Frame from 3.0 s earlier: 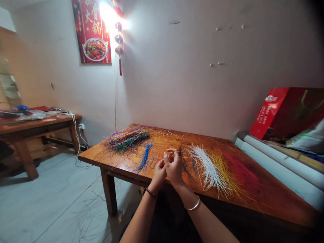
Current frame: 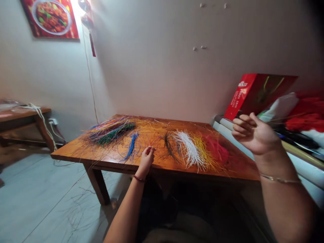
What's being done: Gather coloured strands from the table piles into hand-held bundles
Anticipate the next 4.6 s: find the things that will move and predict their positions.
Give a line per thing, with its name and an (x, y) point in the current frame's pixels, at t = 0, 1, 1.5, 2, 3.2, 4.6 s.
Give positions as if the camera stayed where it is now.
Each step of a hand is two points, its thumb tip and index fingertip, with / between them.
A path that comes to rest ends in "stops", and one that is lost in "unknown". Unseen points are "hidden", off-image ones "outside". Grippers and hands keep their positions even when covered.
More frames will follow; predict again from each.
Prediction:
red strand: hidden hidden hidden (154, 161) (164, 156) (244, 154)

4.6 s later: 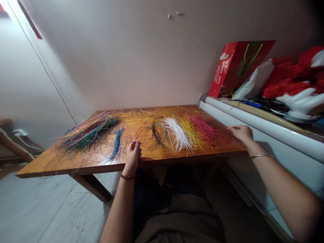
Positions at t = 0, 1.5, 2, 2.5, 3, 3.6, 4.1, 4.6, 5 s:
left hand: (139, 142)/(140, 145) (140, 142)/(141, 145) (137, 142)/(138, 147) (131, 143)/(132, 149) (133, 143)/(134, 148) (133, 142)/(134, 148) (134, 142)/(135, 147) (132, 143)/(139, 145) (137, 142)/(139, 146)
right hand: (228, 128)/(229, 130) (142, 137)/(141, 138) (144, 136)/(143, 137) (149, 132)/(149, 136) (148, 137)/(150, 140) (149, 130)/(150, 134) (214, 119)/(219, 120) (150, 146)/(154, 149) (140, 138)/(138, 142)

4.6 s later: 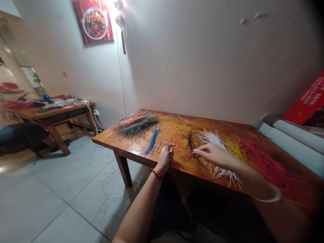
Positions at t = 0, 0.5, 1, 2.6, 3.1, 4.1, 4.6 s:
left hand: (170, 145)/(175, 148) (174, 145)/(174, 150) (178, 147)/(178, 150) (175, 144)/(174, 147) (176, 145)/(175, 148) (173, 143)/(170, 148) (175, 145)/(172, 148)
right hand: (188, 154)/(190, 158) (178, 142)/(174, 145) (186, 139)/(182, 141) unknown

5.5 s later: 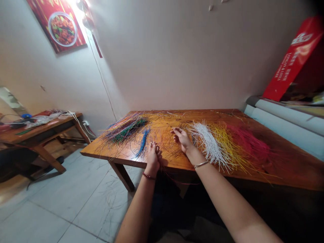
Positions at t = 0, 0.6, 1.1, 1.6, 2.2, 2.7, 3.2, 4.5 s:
bundle of mixed coloured strands: (157, 153) (155, 154) (151, 159) (159, 148) (159, 149) (159, 149) stops
yellow strand: hidden hidden hidden hidden hidden hidden (182, 126) (217, 125)
left hand: (156, 142)/(156, 146) (152, 143)/(153, 145) (146, 147)/(147, 150) (161, 139)/(159, 142) (161, 140)/(160, 143) (161, 140)/(159, 143) (155, 141)/(155, 144) (157, 140)/(158, 143)
right hand: (174, 130)/(174, 129) (169, 132)/(169, 132) (152, 138)/(154, 138) (163, 136)/(161, 135) (166, 133)/(164, 134) (173, 126)/(170, 126) (187, 124)/(184, 123) (208, 125)/(207, 128)

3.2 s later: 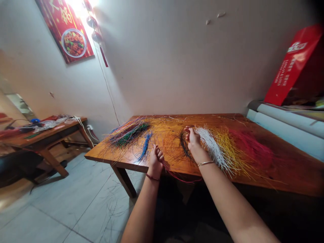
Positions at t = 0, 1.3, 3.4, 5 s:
yellow strand: (184, 130) (219, 130) hidden hidden
left hand: (157, 145)/(157, 149) (160, 145)/(160, 147) (164, 144)/(166, 145) (166, 145)/(165, 148)
right hand: (189, 129)/(186, 128) (210, 130)/(209, 133) (146, 125)/(145, 131) (181, 128)/(180, 129)

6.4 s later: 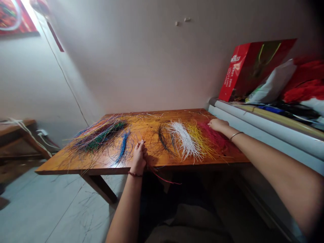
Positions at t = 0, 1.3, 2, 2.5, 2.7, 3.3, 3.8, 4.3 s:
right hand: (208, 123)/(211, 125) (149, 136)/(146, 138) (153, 129)/(149, 131) (154, 130)/(150, 131) (152, 131)/(150, 131) (153, 131)/(150, 130) (157, 126)/(155, 127) (154, 129)/(153, 129)

